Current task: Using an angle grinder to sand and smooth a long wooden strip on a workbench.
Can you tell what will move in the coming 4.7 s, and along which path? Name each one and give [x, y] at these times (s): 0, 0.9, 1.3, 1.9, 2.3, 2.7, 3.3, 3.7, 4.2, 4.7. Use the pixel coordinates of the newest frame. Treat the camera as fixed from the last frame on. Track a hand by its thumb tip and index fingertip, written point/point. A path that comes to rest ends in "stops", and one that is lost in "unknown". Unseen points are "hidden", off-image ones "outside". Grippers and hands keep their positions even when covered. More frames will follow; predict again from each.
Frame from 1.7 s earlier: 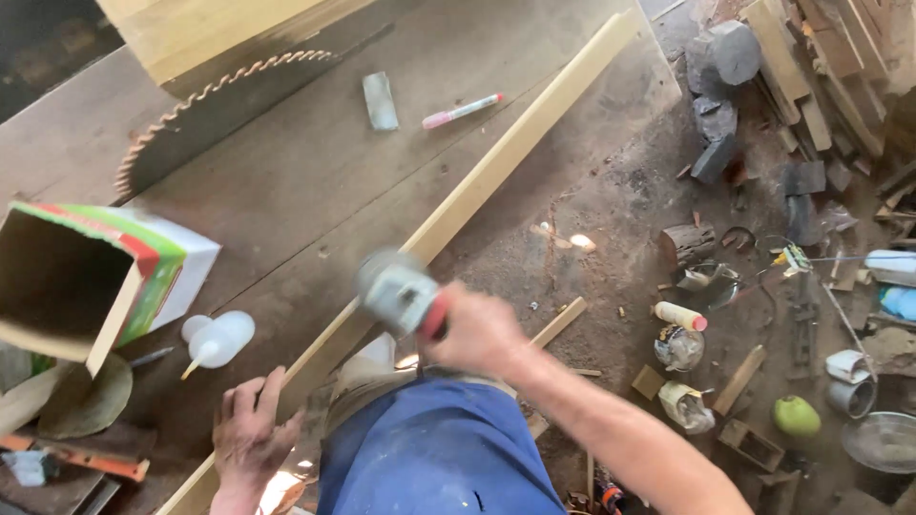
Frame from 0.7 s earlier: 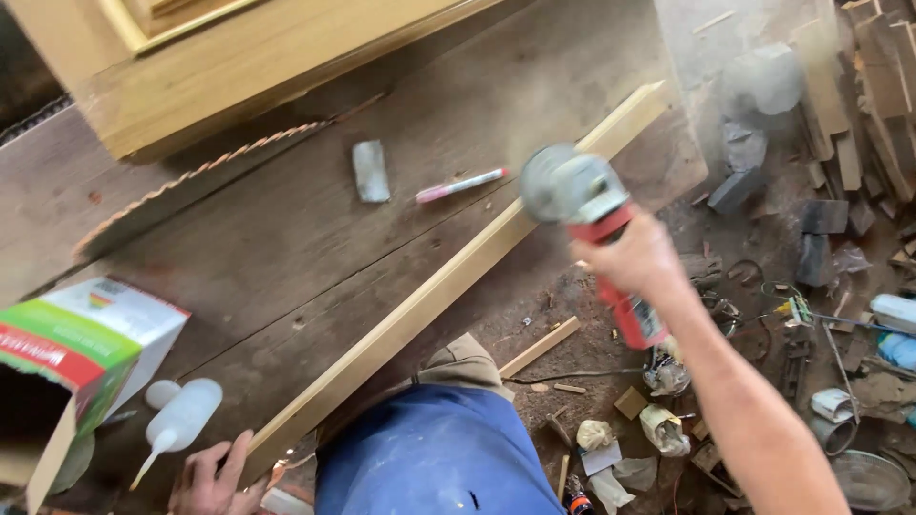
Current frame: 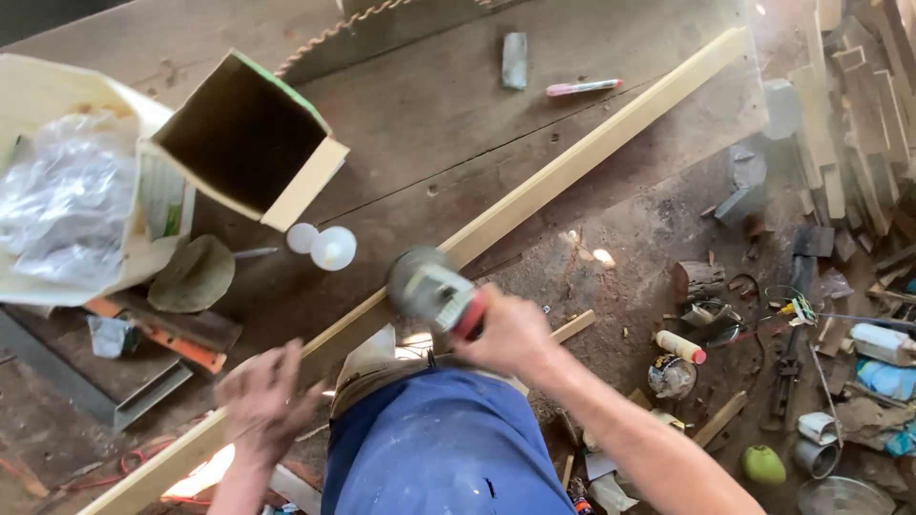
red angle grinder: [464, 310] [436, 345] [582, 227] [598, 214] [402, 369] [358, 403] [431, 350] [602, 221] [585, 306] [463, 376]
long wooden strip: [451, 255] [509, 228] [503, 236] [531, 196] [498, 215] [501, 216] [496, 216] [519, 200] [520, 208] [477, 233]
left hand: [329, 381]/[293, 343] [342, 386]/[314, 348] [300, 412]/[274, 380] [379, 348]/[352, 311] [236, 412]/[248, 384] [222, 416]/[231, 401] [243, 413]/[243, 395] [314, 394]/[280, 365] [277, 408]/[256, 406] [237, 423]/[215, 421]
right hand: [458, 341]/[478, 316] [442, 375]/[456, 345] [561, 253]/[578, 236] [573, 237]/[590, 230] [387, 411]/[422, 364] [347, 442]/[380, 395] [412, 382]/[433, 363] [579, 245]/[587, 250] [560, 335]/[580, 308] [434, 410]/[464, 387]

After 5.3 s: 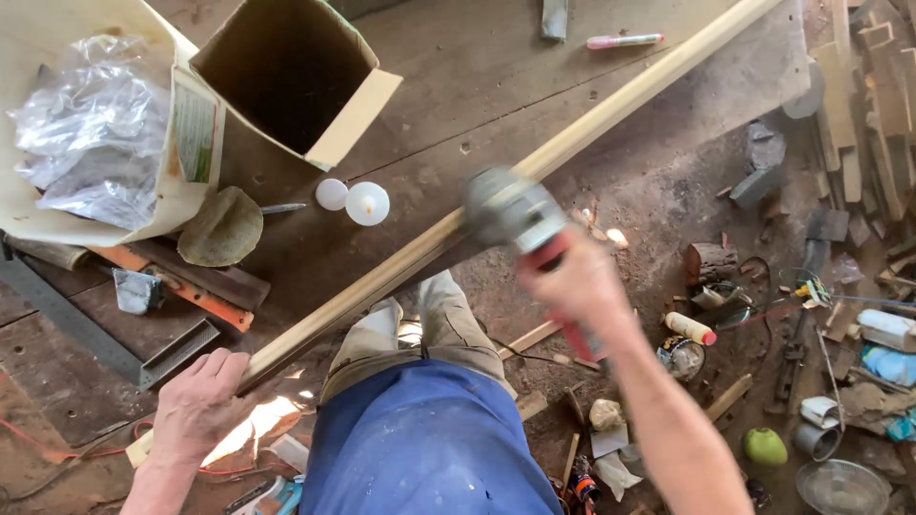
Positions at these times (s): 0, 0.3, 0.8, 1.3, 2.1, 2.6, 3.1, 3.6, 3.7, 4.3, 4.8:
red angle grinder: [544, 249] [646, 164] [410, 335] [631, 195] [602, 239] [460, 330] [679, 194] [536, 274] [473, 313] [635, 204] [445, 328]
long wooden strip: [494, 197] [492, 203] [482, 203] [489, 202] [500, 213] [494, 221] [496, 216] [481, 216] [475, 217] [487, 215] [458, 228]
left hand: [283, 379]/[237, 375] [281, 381]/[240, 372] [281, 391]/[238, 373] [281, 390]/[245, 377] [257, 379]/[269, 360] [264, 379]/[277, 360] [258, 369]/[273, 352] [250, 375]/[267, 346] [245, 375]/[264, 346] [251, 386]/[267, 348] [267, 389]/[262, 344]
right hand: [518, 270]/[535, 248] [615, 189]/[623, 185] [415, 366]/[428, 320] [599, 223]/[611, 213] [571, 267]/[580, 252] [449, 361]/[466, 343] [649, 213]/[658, 213] [528, 297]/[535, 289] [481, 343]/[485, 325] [607, 227]/[616, 220] [444, 361]/[456, 326]

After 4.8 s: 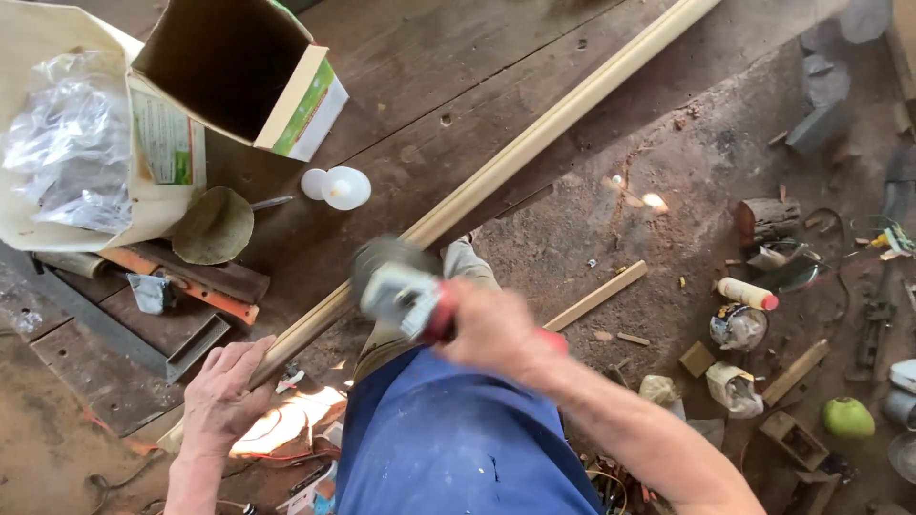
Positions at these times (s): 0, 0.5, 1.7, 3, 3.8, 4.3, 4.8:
red angle grinder: [432, 310] [705, 164] [643, 140] [578, 178] [595, 172] [545, 228] [516, 253]
long wooden strip: [454, 209] [478, 195] [433, 227] [418, 229] [421, 235] [419, 241] [412, 247]
left hand: [280, 383]/[271, 340] [313, 357]/[289, 336] [282, 359]/[284, 324] [308, 342]/[278, 326] [275, 357]/[284, 326] [282, 341]/[298, 316] [292, 338]/[302, 316]
right hand: [433, 343]/[445, 307] [670, 180]/[674, 170] [611, 162]/[619, 160] [546, 198]/[562, 195] [563, 199]/[573, 181] [517, 247]/[536, 251] [505, 282]/[505, 277]

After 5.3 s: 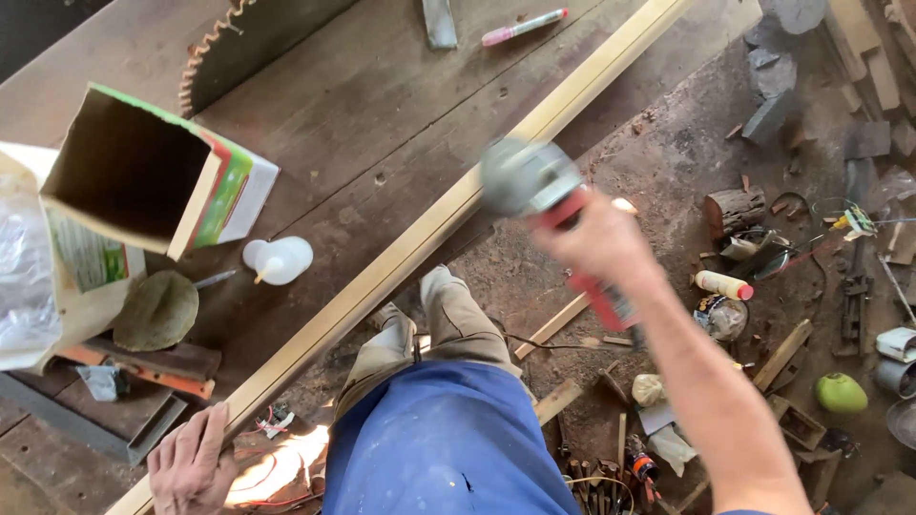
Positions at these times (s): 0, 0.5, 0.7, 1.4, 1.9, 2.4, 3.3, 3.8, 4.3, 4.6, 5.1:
red angle grinder: [558, 209] [576, 191] [458, 300] [635, 137] [420, 339] [575, 194] [641, 196] [626, 286] [413, 362] [553, 242] [562, 219]
long wooden strip: [375, 282] [380, 277] [368, 284] [371, 286] [372, 281] [353, 289] [357, 286] [358, 291] [326, 326] [335, 313] [344, 315]
left hand: [218, 450]/[221, 407] [208, 446]/[218, 403] [213, 441]/[218, 404] [175, 486]/[181, 436] [177, 484]/[180, 432] [176, 480]/[174, 431] [197, 462]/[178, 434] [311, 358]/[284, 333] [269, 393]/[237, 382] [267, 401]/[233, 383] [271, 402]/[236, 386]
right hand: [536, 233]/[548, 221] [545, 207]/[561, 202] [460, 332]/[466, 300] [605, 163]/[612, 164] [427, 368]/[436, 335] [547, 225]/[562, 200] [610, 217]/[623, 201] [593, 307]/[612, 287] [419, 393]/[432, 354] [528, 268]/[538, 246] [539, 240]/[541, 225]

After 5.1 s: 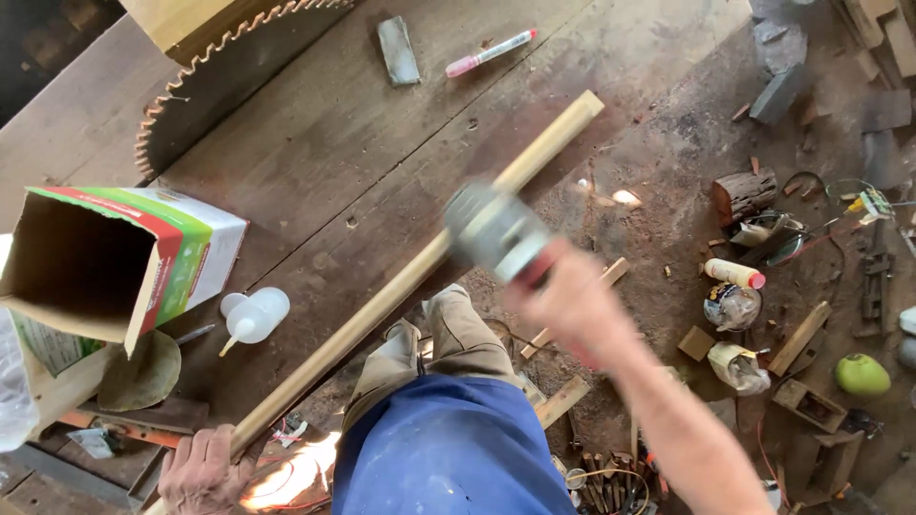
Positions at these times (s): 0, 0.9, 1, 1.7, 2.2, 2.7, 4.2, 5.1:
red angle grinder: [531, 265] [483, 336] [455, 366] [522, 306] [599, 257] [446, 367] [636, 245] [664, 249]
long wooden strip: [332, 349] [324, 357] [321, 357] [327, 357] [334, 362] [326, 359] [331, 371] [367, 328]
left hand: [262, 444]/[226, 430] [235, 455]/[221, 427] [234, 453]/[220, 429] [245, 445]/[228, 428] [243, 453]/[231, 425] [229, 458]/[235, 416] [234, 450]/[253, 414] [307, 407]/[307, 365]
right hand: [507, 290]/[511, 270] [481, 364]/[487, 313] [459, 393]/[458, 316] [505, 337]/[519, 307] [563, 280]/[582, 263] [450, 397]/[456, 368] [603, 268]/[613, 267] [634, 265]/[639, 258]

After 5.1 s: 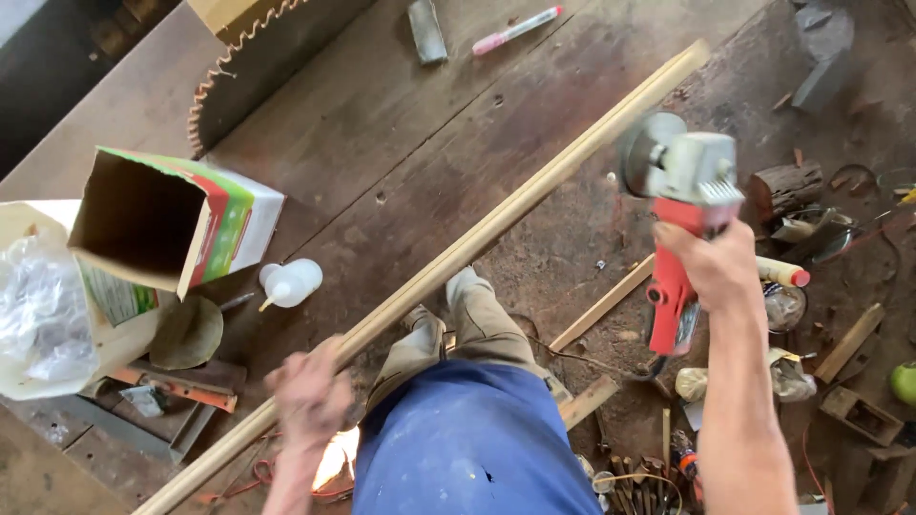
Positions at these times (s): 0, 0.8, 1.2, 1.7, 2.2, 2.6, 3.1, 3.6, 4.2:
red angle grinder: [690, 215] [633, 372] [579, 418] [616, 491] outside outside outside outside outside
long wooden strip: [394, 308] [386, 288] [386, 288] [386, 288] [386, 288] [386, 288] [386, 288] hidden hidden
left hand: [337, 379]/[336, 339] [553, 445]/[579, 434] [509, 514]/[532, 448] outside/[547, 474] outside outside outside outside outside
right hand: [658, 232]/[664, 226] [641, 396]/[610, 349] [605, 436]/[584, 380] [579, 495]/[576, 462] outside/[661, 513] outside outside outside outside

